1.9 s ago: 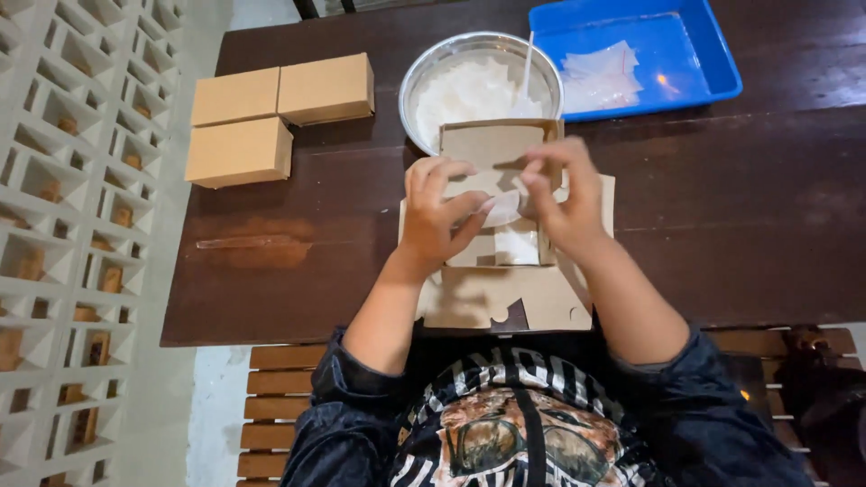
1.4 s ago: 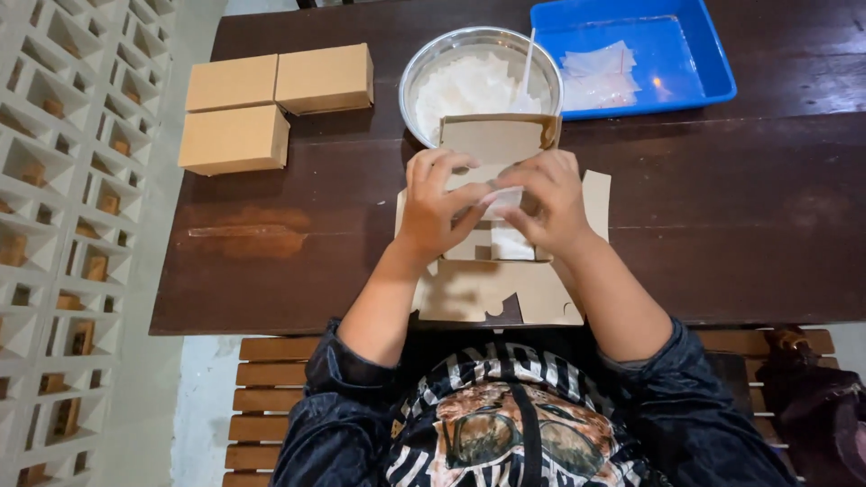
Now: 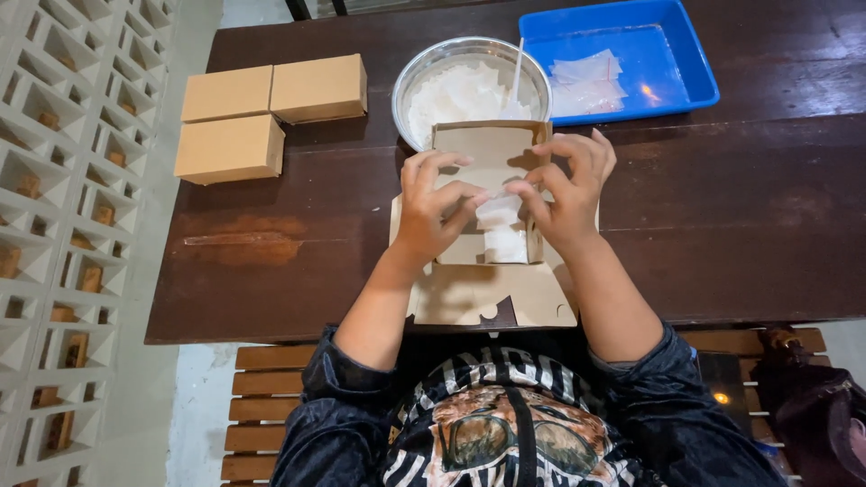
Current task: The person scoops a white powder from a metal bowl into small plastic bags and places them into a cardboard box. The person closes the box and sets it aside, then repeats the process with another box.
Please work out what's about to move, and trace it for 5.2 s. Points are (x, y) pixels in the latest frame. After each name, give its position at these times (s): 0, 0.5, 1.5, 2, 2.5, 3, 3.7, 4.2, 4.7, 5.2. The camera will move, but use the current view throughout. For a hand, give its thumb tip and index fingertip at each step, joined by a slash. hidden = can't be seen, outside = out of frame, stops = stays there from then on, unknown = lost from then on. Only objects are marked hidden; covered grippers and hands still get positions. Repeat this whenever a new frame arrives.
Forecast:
small plastic bag of white powder: (497, 211) (491, 213) (490, 211) (500, 199) (493, 203) (487, 207) (492, 212) (483, 211) (479, 209) (489, 199)
left hand: (488, 196)/(481, 196) (491, 199)/(479, 199) (487, 199)/(485, 197) (482, 200)/(479, 195) (477, 195)/(481, 191) (483, 200)/(480, 197) (483, 203)/(481, 202) (476, 196)/(473, 198) (464, 194)/(468, 190) (488, 215)/(472, 168)
right hand: (505, 189)/(532, 187) (491, 196)/(509, 195) (494, 198)/(503, 195) (518, 185)/(519, 182) (509, 194)/(515, 191) (485, 199)/(499, 198) (480, 217)/(493, 195) (495, 198)/(503, 195) (474, 235)/(478, 182) (489, 213)/(494, 188)

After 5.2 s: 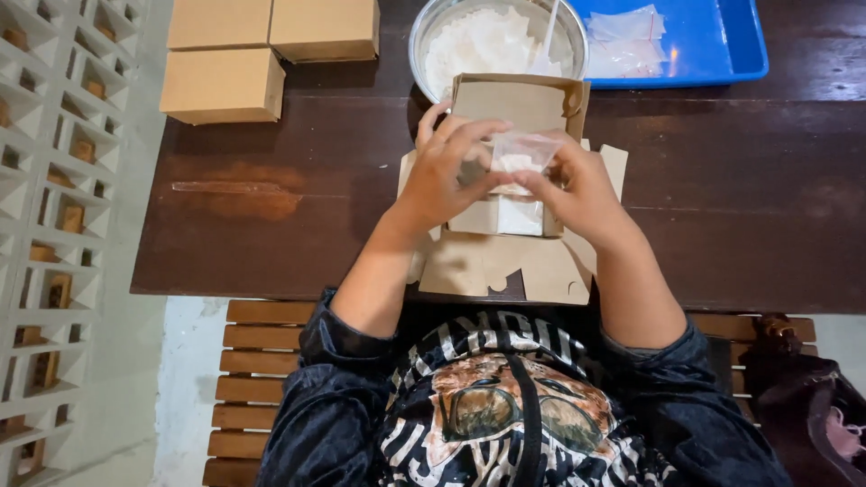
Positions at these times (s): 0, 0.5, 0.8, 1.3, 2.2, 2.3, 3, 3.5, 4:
small plastic bag of white powder: (520, 161) (513, 183) (483, 201) (481, 200) (482, 198) (482, 199) (477, 197) (473, 206) (473, 206)
left hand: (518, 178)/(507, 125) (458, 115)/(434, 89) (458, 121)/(446, 101) (459, 126)/(449, 101) stops
right hand: (517, 177)/(525, 149) (521, 183)/(515, 173) (500, 200)/(484, 187) (531, 201)/(501, 174) (456, 260)/(465, 212) (455, 262)/(464, 209) (469, 220)/(470, 223) (474, 211)/(476, 208) (460, 204)/(469, 208)

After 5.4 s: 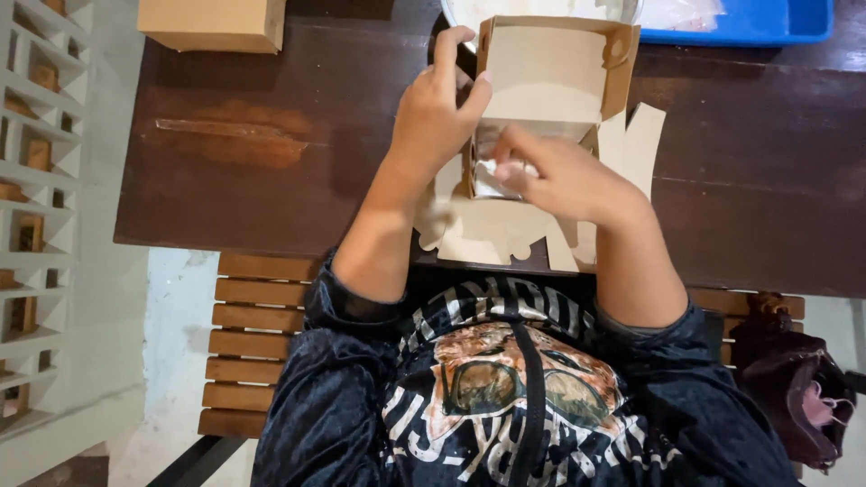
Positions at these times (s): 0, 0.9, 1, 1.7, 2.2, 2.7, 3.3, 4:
brown cardboard box with hinged lid: (547, 116) (543, 117) (542, 114) (542, 120) (557, 146) (554, 167) (548, 161) (534, 159)
left hand: (484, 83)/(474, 42) (474, 75)/(467, 36) (472, 76)/(468, 35) (486, 84)/(481, 19) (466, 152)/(497, 82) (468, 193)/(491, 147) (466, 201)/(478, 162) (467, 194)/(451, 136)
right hand: (490, 170)/(493, 170) (636, 112)/(637, 118) (673, 103)/(643, 126) (628, 101)/(626, 77) (635, 163)/(687, 78) (610, 197)/(633, 143) (607, 194)/(616, 165) (593, 202)/(605, 170)

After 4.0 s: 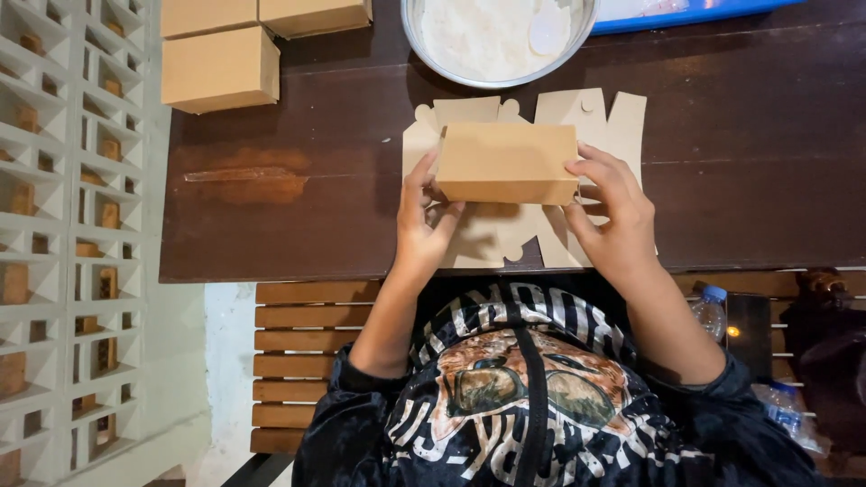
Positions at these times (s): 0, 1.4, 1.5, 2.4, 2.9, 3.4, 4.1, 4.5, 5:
brown cardboard box with hinged lid: (507, 164) (517, 167) (514, 167) (512, 168) (511, 168) (510, 170) (485, 172) (502, 171) (506, 170)
left hand: (455, 204)/(428, 154) (466, 209)/(470, 176) (477, 214)/(471, 178) (559, 226)/(533, 152) (494, 173)/(498, 123) (447, 145)/(455, 111) (493, 169)/(465, 115) (474, 163)/(454, 113) (470, 167)/(453, 123)
right hand: (571, 197)/(572, 166) (575, 202)/(582, 172) (568, 207)/(577, 176) (545, 183)/(551, 126) (549, 183)/(555, 122) (480, 220)/(509, 139) (493, 220)/(496, 142) (507, 223)/(522, 136) (518, 221)/(540, 132)

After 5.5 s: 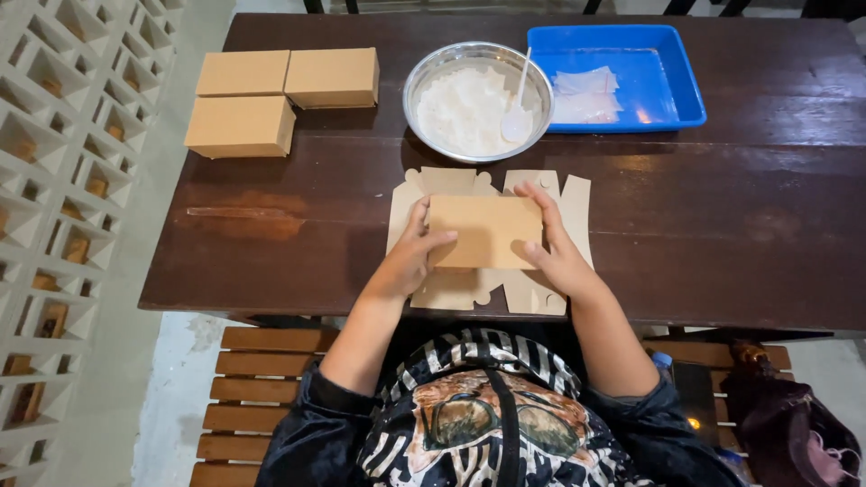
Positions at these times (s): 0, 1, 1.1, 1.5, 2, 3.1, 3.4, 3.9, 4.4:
brown cardboard box with hinged lid: (484, 233) (496, 240) (502, 239) (516, 211) (508, 216) (498, 212) (502, 219) (494, 218) (489, 221)
left hand: (458, 231)/(444, 193) (454, 218)/(458, 200) (456, 223)/(454, 198) (448, 215)/(437, 197) (460, 228)/(447, 197) (453, 224)/(440, 189) (446, 226)/(445, 190) (454, 231)/(441, 189) (441, 221)/(444, 196)
right hand: (516, 247)/(528, 180) (545, 207)/(523, 206) (549, 206)/(529, 201) (566, 197)/(544, 196) (553, 201)/(543, 195) (550, 208)/(542, 181) (553, 203)/(529, 197) (542, 206)/(525, 185) (539, 206)/(519, 188)

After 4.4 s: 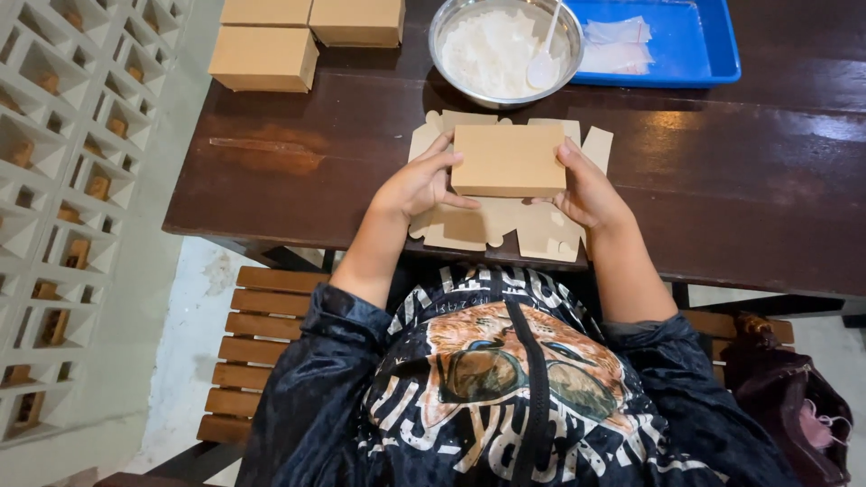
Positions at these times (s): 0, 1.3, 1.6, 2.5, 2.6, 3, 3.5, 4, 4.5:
left hand: (460, 156)/(465, 132) (454, 131)/(477, 133) (450, 129)/(474, 133) (448, 124)/(491, 138) (444, 121)/(491, 139) (442, 125)/(487, 143) (464, 140)/(459, 144) (473, 152)/(487, 151) (443, 133)/(504, 159)
right hand: (560, 144)/(541, 127) (556, 143)/(541, 124) (555, 145)/(540, 126) (550, 151)/(535, 133) (549, 152)/(534, 135) (547, 153)/(530, 136) (560, 145)/(539, 136) (548, 157)/(549, 118) (549, 155)/(546, 125)

